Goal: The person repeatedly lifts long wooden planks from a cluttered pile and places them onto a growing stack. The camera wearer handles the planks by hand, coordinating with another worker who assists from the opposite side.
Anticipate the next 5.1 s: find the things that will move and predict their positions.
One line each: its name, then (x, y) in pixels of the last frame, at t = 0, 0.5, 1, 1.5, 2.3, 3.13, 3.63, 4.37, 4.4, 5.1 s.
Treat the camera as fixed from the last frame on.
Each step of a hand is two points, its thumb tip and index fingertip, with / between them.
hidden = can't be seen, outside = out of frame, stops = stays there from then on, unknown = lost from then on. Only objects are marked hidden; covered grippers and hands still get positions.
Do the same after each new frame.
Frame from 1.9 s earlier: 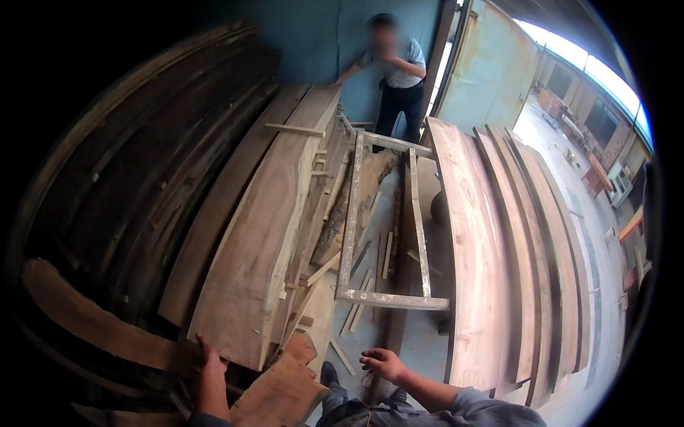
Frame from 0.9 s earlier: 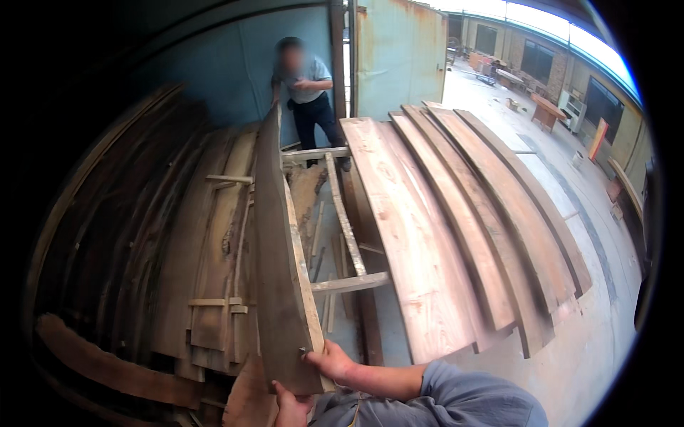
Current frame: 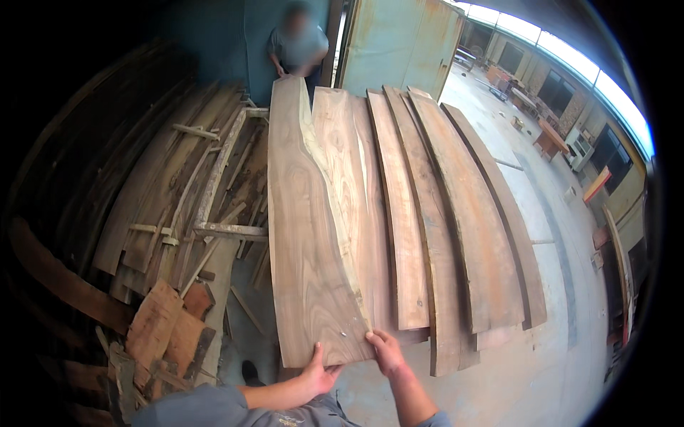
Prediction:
wide plank with cream sapwood edge: (305, 219) (296, 218) (336, 222) (343, 222) (346, 185) stops
wide grey-brown plank: (144, 176) (144, 176) (144, 176) (144, 176) (136, 188) (134, 181) (115, 157) (140, 171) (139, 171) (175, 175)
left hand: (317, 344)/(332, 351) (299, 348)/(310, 356) (272, 351)/(262, 345) (297, 341)/(296, 337) (108, 279)/(112, 290) (94, 255)/(103, 261) (60, 208)/(68, 212) (102, 245)/(113, 254) (101, 246)/(112, 254) (144, 262)/(158, 263)
right hand: (367, 336)/(364, 331) (342, 352)/(335, 350) (375, 359)/(362, 353) (381, 364)/(373, 358) (361, 322)/(378, 321) (320, 290)/(333, 286) (296, 305)/(304, 303) (289, 321)/(295, 319) (287, 321)/(294, 319) (249, 309)/(254, 303)

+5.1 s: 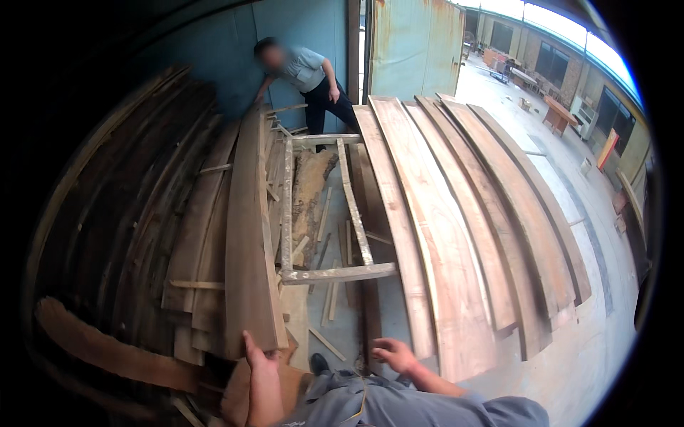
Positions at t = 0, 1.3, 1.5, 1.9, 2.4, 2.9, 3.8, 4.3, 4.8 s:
wide grey-brown plank: (248, 224) (350, 259) (392, 262) (455, 251) (455, 247) (465, 246) (460, 209) stops
yellowish plank with bark knot hole: (227, 232) (227, 232) (227, 232) (227, 232) (227, 232) (227, 232) (227, 232) (229, 245) (228, 231)
left hand: (242, 331)/(253, 326) (359, 387)/(380, 380) (409, 381)/(431, 380) (481, 382)/(474, 386) (460, 400)/(455, 374) (476, 387)/(482, 369) (255, 343)/(251, 341) (209, 329)/(216, 338) (202, 325)/(213, 337)
right hand: (378, 351)/(377, 343) (393, 391)/(403, 383) (442, 382)/(450, 376) (518, 354)/(515, 352) (503, 363)/(499, 363) (518, 354)/(515, 352) (475, 335)/(475, 325) (379, 354)/(381, 342) (368, 343)/(372, 334)

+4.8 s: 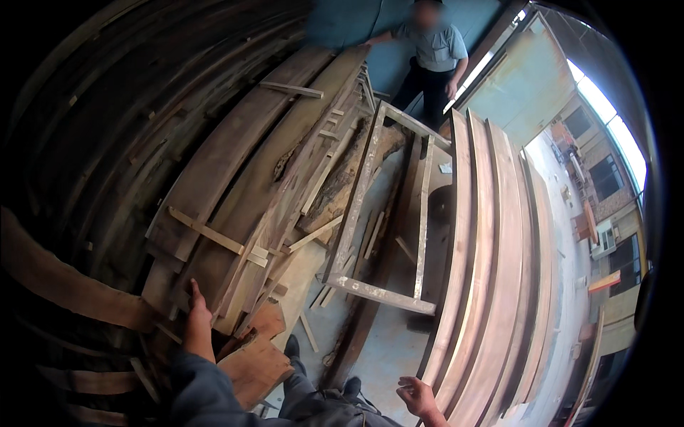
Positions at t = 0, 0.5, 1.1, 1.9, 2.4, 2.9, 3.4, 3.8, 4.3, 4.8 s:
yellowish plank with bark knot hole: (267, 171) (331, 205) (433, 286) (487, 316) (512, 248) stops
short brown plank: (227, 149) (227, 149) (227, 149) (227, 149) (227, 149) (227, 149) (218, 168) (222, 160) (235, 166) (263, 146)
left hand: (193, 279)/(198, 292) (251, 352)/(262, 348) (400, 410)/(403, 410) (463, 423)/(454, 421) outside (284, 348)/(286, 347) (165, 276)/(169, 284) (161, 237)/(166, 244) (182, 239)/(186, 250) (177, 238)/(179, 249)
right hand: (398, 391)/(402, 381) (397, 397)/(399, 385) (477, 423)/(478, 417) (515, 426)/(517, 420) outside (505, 402)/(506, 395) (426, 368)/(427, 358) (406, 368)/(410, 360) (427, 381)/(428, 376) (423, 398)/(425, 391)

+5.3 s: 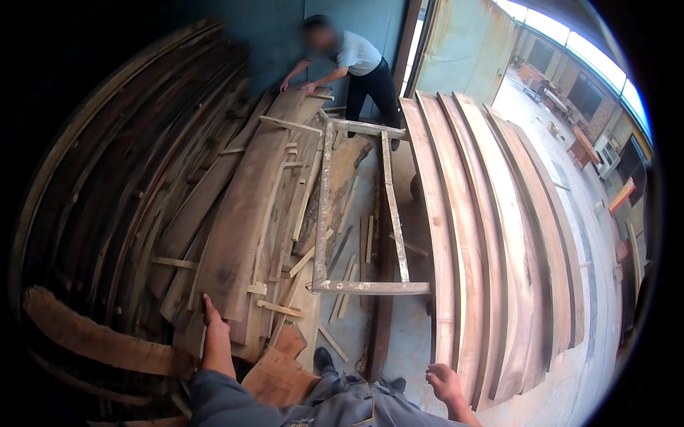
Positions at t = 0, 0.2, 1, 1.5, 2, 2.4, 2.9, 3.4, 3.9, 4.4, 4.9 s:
short brown plank: (244, 197) (256, 197) (386, 219) (440, 237) (491, 241) (516, 237) stops
yellow plank with dark crack: (244, 204) (244, 204) (244, 204) (244, 204) (244, 204) (244, 204) (244, 204) (222, 229) (233, 227) (241, 231) (256, 227)
left hand: (204, 293)/(213, 301) (209, 296)/(218, 300) (367, 327)/(372, 324) (436, 341)/(430, 342) (505, 335)/(499, 335) (571, 346)/(566, 344) (422, 338)/(412, 330) (181, 335)/(183, 343) (173, 323)/(179, 331) (188, 324)/(198, 338) (200, 344)/(214, 354)
right hand: (429, 375)/(431, 368) (425, 374)/(427, 366) (491, 397)/(492, 389) (510, 401)/(511, 395) (531, 391)/(532, 385) (557, 387)/(559, 381) (547, 351)/(548, 342) (433, 339)/(432, 332) (416, 350)/(413, 344) (413, 359)/(417, 352) (423, 374)/(424, 369)

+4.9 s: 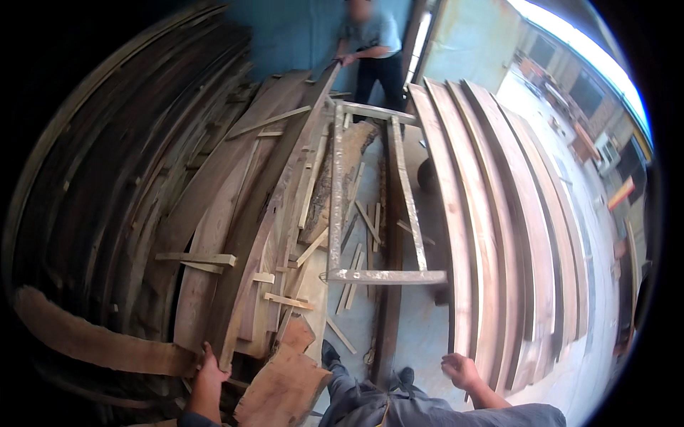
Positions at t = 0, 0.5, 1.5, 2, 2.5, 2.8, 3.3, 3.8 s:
yellow plank with dark crack: (262, 213) (325, 222) (505, 266) (498, 138) stops
thin reddish-brown plank: (214, 176) (214, 176) (214, 176) (214, 176) (214, 176) (214, 176) (214, 176) (204, 200)
pale wooden spacer stick: (196, 258) (196, 258) (196, 258) (196, 258) (196, 258) (196, 258) (196, 258) (158, 231)
left hand: (204, 342)/(218, 351) (294, 394)/(301, 393) (522, 380)/(521, 379) (569, 385)/(562, 388) (459, 350)/(453, 345) (228, 334)/(230, 335) (174, 297)/(175, 302) (161, 276)/(160, 281)
right hand: (446, 367)/(445, 362) (470, 386)/(469, 377) (582, 369)/(584, 362) unknown

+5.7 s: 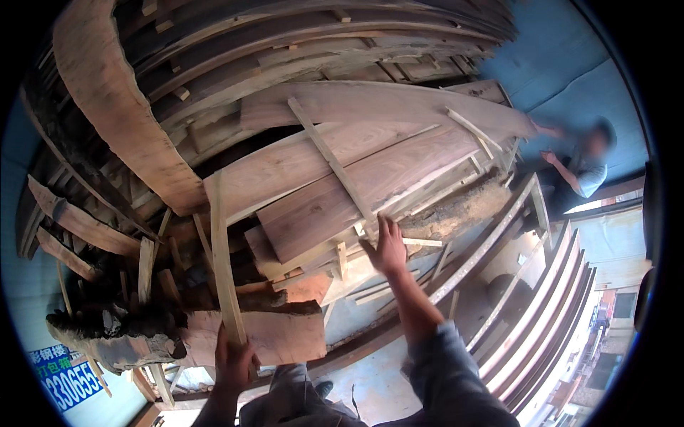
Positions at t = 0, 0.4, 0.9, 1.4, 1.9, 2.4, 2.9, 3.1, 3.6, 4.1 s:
thin reddish-brown plank: (379, 104) (379, 104) (379, 104) (379, 104) (379, 104) (398, 176) (414, 173) (423, 174) (466, 214) (481, 359)
pale wooden spacer stick: (223, 262) (234, 288) (329, 304) (347, 389) (368, 362) (371, 353) (363, 360) (364, 361) (358, 387) outside
tan wooden spacer stick: (333, 165) (324, 161) (362, 312) (358, 393) (377, 371) (380, 352) (378, 360) (379, 365) (357, 384) (325, 409)
left hand: (251, 347)/(236, 322) (250, 364)/(248, 354) (331, 390)/(328, 367) (352, 417)/(354, 415) (302, 303)/(304, 296) (266, 198)/(253, 209) (262, 195)/(246, 208) (260, 202)/(251, 214) (279, 323)/(283, 310) outside
right hand: (363, 239)/(383, 213) (345, 219)/(354, 212) (354, 399)/(357, 392) outside (366, 393)/(360, 391) (373, 389)/(369, 386) (369, 402)/(364, 394) (367, 405)/(361, 396) (347, 422)/(342, 411) outside

